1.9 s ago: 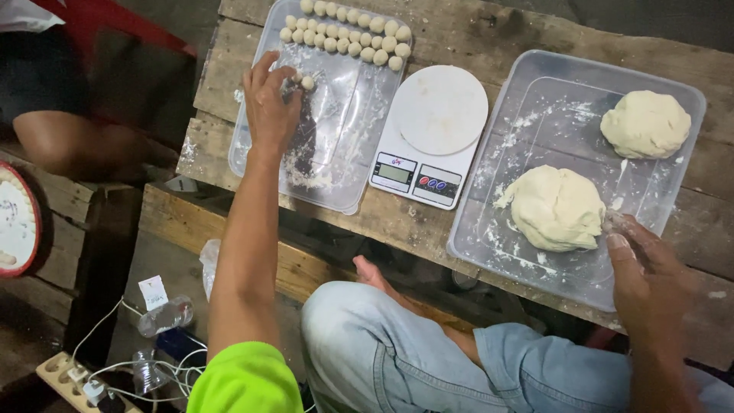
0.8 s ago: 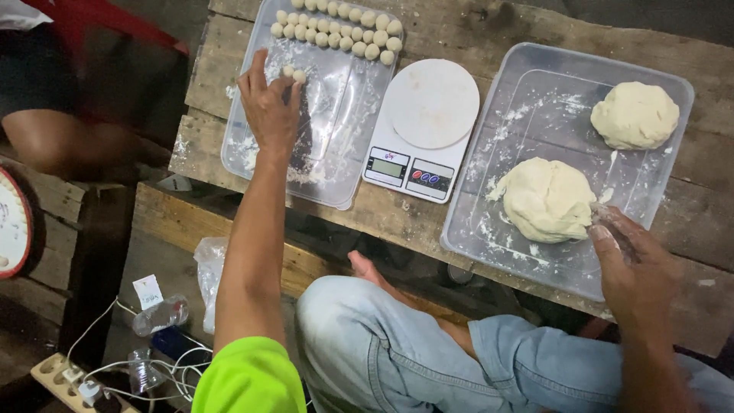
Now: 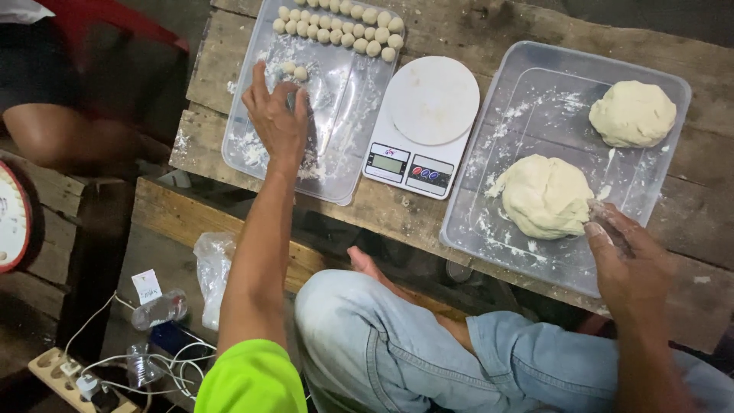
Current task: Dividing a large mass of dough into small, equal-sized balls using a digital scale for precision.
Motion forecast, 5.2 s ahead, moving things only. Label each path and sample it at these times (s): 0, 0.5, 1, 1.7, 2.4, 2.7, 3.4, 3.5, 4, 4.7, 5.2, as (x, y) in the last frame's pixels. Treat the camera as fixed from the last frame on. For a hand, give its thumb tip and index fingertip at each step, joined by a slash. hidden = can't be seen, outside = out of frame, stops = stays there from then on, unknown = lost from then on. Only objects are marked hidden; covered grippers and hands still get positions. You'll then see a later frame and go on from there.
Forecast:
large kneaded dough mass: (545, 197) (545, 197) (545, 197) (553, 194) (508, 183) (524, 180) (552, 182) (548, 178) (552, 183) stops
small dough ball: hidden hidden hidden hidden hidden hidden hidden hidden (526, 134) (442, 103) (508, 124)
left hand: (302, 94)/(296, 88) (303, 98)/(299, 88) (300, 116)/(295, 85) (516, 233)/(553, 182) (499, 235)/(546, 192) (521, 224)/(562, 189) (582, 205)/(579, 157) (579, 201)/(581, 164) (518, 138)/(514, 127) (412, 96)/(410, 77) (503, 133)/(498, 123)
right hand: (594, 234)/(605, 212) (590, 233)/(603, 212) (572, 233)/(583, 214) (554, 222)/(575, 203) (531, 218)/(548, 197) (540, 222)/(560, 208) (667, 230)/(636, 166) (685, 237)/(623, 163) (613, 205)/(646, 177) (603, 202)/(615, 183) (587, 197)/(600, 186)

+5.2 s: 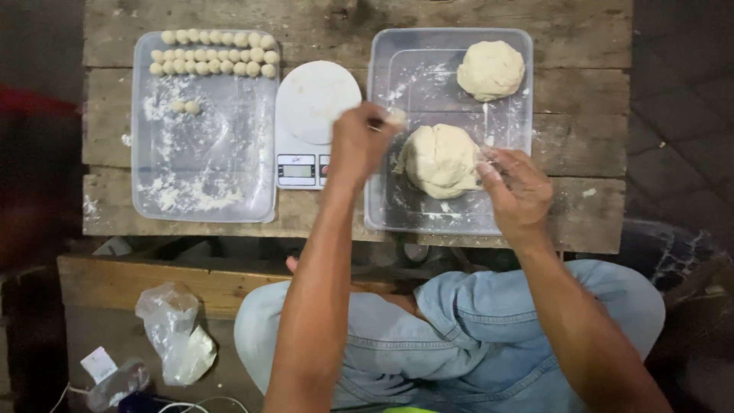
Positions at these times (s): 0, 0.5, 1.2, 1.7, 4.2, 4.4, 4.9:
small dough ball: (396, 118) (468, 159) (483, 159) (483, 172) hidden hidden hidden
left hand: (394, 127)/(388, 119) (466, 170)/(464, 148) (483, 163)/(475, 145) (481, 162)/(473, 170) (466, 233)/(474, 239) (433, 204)/(446, 175) (424, 204)/(468, 201)
right hand: (476, 164)/(483, 152) (470, 169)/(481, 152) (478, 172)/(493, 147) (477, 178)/(490, 164) (430, 254)/(437, 173) (408, 301)/(414, 211) (424, 290)/(434, 214)

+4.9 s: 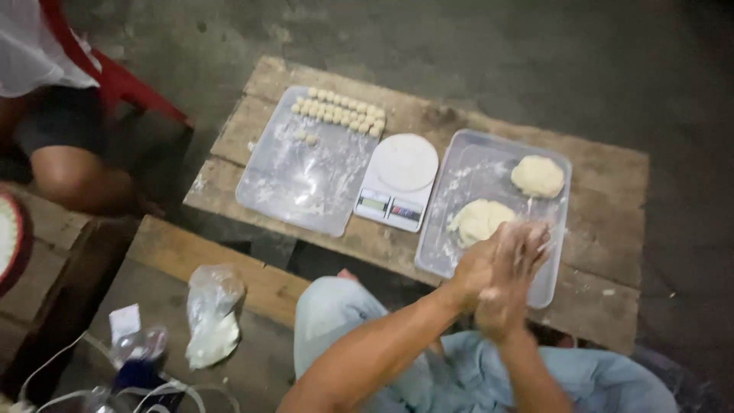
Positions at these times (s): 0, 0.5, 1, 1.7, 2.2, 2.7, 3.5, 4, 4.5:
small dough ball: hidden (427, 176) (329, 115) (330, 118) (331, 119) (333, 115) (332, 115) (332, 125) (332, 125)
left hand: (499, 229)/(534, 239) (439, 183)/(439, 168) (321, 133)/(322, 112) (320, 135)/(320, 121) (320, 134)/(316, 118) (311, 132)/(322, 117) (313, 133)/(322, 113) (312, 128)/(320, 100) (441, 255)/(431, 246)
right hand: (490, 291)/(511, 234) (567, 278)/(572, 243) (563, 260)/(565, 241) (564, 258)/(566, 242) (557, 260)/(565, 244) (551, 262)/(558, 246) (550, 263)/(555, 249) (551, 266)/(557, 249) (524, 262)/(546, 243)

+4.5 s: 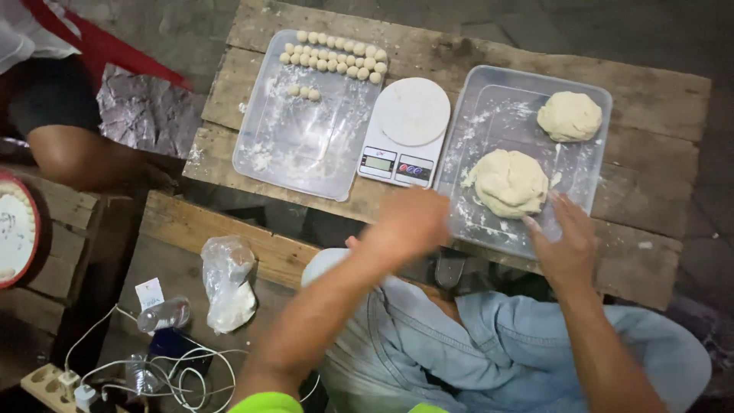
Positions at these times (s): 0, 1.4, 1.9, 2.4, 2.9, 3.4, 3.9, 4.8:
large kneaded dough mass: (509, 182) (504, 158) (486, 160) (499, 176) (501, 184) (507, 190) (506, 177) (509, 176)
left hand: (440, 226)/(429, 217) (464, 223)/(460, 214) (462, 227)/(461, 220) (467, 214)/(463, 215) (485, 213)/(498, 175) (482, 236)/(487, 172) (498, 211)/(515, 160) (493, 191)/(517, 154)
right hand: (531, 222)/(554, 199) (484, 182)/(523, 148) (467, 184)/(462, 142) (485, 206)/(497, 173) (500, 201)/(514, 184) (506, 216)/(524, 201) (509, 211)/(513, 189) (500, 205)/(508, 188)

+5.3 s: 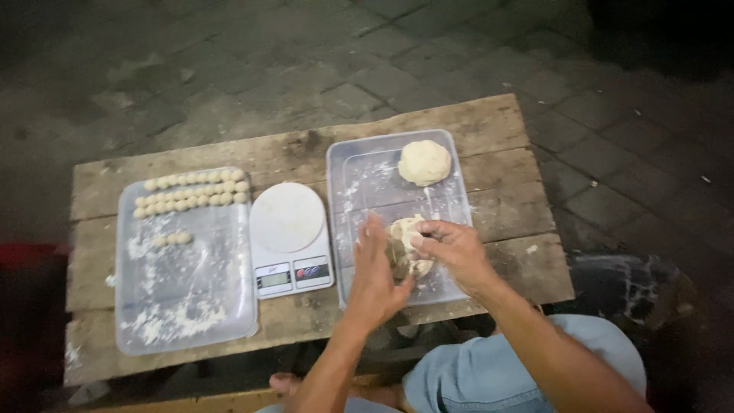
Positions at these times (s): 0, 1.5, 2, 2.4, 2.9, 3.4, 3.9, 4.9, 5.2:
small dough ball: (414, 239) (274, 212) (390, 234) (402, 235) (399, 245) (388, 236) (395, 250) (401, 245) hidden
left hand: (411, 278)/(381, 218) (280, 223)/(264, 205) (387, 237)/(382, 229) (400, 243)/(394, 233) (389, 239)/(393, 246) (389, 241)/(388, 231) (387, 242)/(393, 246) (387, 238)/(395, 238) (375, 227)/(377, 222)
right hand: (416, 245)/(417, 229) (394, 247)/(391, 234) (394, 248)/(399, 225) (403, 244)/(407, 229) (400, 255)/(404, 232) (400, 256)/(405, 228) (398, 254)/(401, 228) (396, 249)/(397, 235) (388, 241)/(388, 227)

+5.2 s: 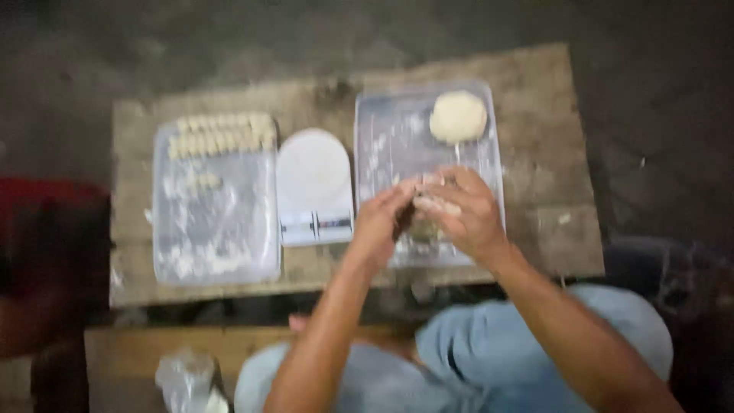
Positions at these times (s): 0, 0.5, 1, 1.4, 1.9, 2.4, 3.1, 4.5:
small dough ball: hidden hidden hidden hidden hidden hidden (309, 175) (215, 184)
left hand: (408, 191)/(411, 187) (415, 203)/(446, 203) (463, 238)/(467, 234) (424, 266)/(427, 222) (426, 219)/(440, 190) (437, 220)/(448, 210) (327, 173)/(318, 163) (174, 194)/(154, 192)
right hand: (420, 203)/(422, 189) (455, 243)/(455, 218) (400, 293)/(402, 207) (417, 264)/(420, 193) (429, 245)/(413, 215) (421, 239)/(417, 187) (416, 195)/(427, 144) (421, 195)/(425, 181)

